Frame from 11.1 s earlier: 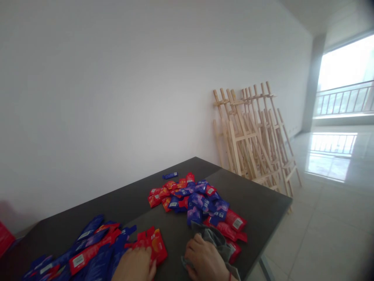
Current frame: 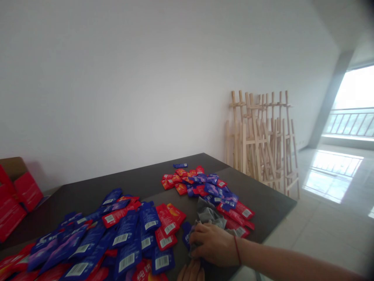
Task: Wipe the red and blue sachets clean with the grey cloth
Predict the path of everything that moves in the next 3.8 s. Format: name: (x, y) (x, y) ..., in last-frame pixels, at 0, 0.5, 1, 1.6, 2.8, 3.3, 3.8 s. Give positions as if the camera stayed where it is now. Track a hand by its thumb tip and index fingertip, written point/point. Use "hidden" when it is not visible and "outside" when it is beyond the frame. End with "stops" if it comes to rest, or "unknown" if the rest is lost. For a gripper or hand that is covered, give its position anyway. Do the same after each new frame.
grey cloth: (207, 220) (208, 210) (215, 221) (210, 215) (207, 215) (209, 208) (206, 211)
blue sachet: hidden hidden (192, 238) (186, 221) hidden hidden hidden
right hand: (197, 257)/(192, 259) (189, 225)/(184, 224) (210, 255)/(201, 251) (190, 222)/(187, 221) (189, 226)/(186, 224) (190, 210)/(188, 210) (183, 229)/(180, 226)

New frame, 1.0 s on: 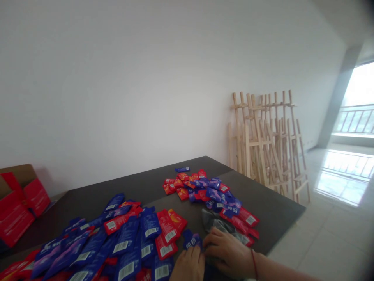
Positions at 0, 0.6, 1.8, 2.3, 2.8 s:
grey cloth: (217, 228) (212, 221) (209, 222) (211, 214) (209, 217)
blue sachet: (194, 245) (188, 227) hidden hidden hidden
left hand: (202, 270)/(202, 259) (193, 246)/(198, 242) unknown
right hand: (212, 264)/(203, 261) (191, 229)/(189, 228) (191, 233)/(187, 231) (191, 216)/(190, 216) (184, 235)/(182, 232)

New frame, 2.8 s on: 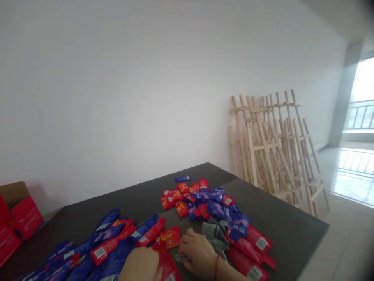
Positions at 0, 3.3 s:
left hand: (162, 254)/(160, 256) outside/(208, 267)
right hand: (183, 262)/(180, 258) (195, 235)/(192, 234)

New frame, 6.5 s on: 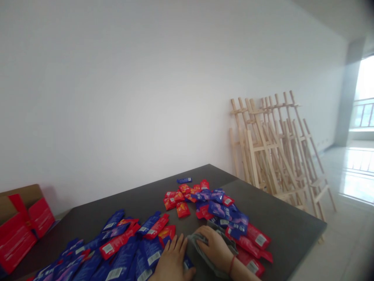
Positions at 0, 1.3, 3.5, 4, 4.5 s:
grey cloth: (212, 247) (209, 244) (219, 246) (220, 240) (219, 242)
blue sachet: (186, 261) (167, 264) stops
red sachet: (167, 234) (187, 259) hidden (192, 253) (180, 245)
left hand: (192, 274)/(187, 241) (174, 228)/(171, 228) unknown
right hand: (198, 241)/(193, 240) (202, 227)/(198, 228) (201, 263)/(197, 260) (197, 244)/(196, 244) (198, 249)/(196, 247)

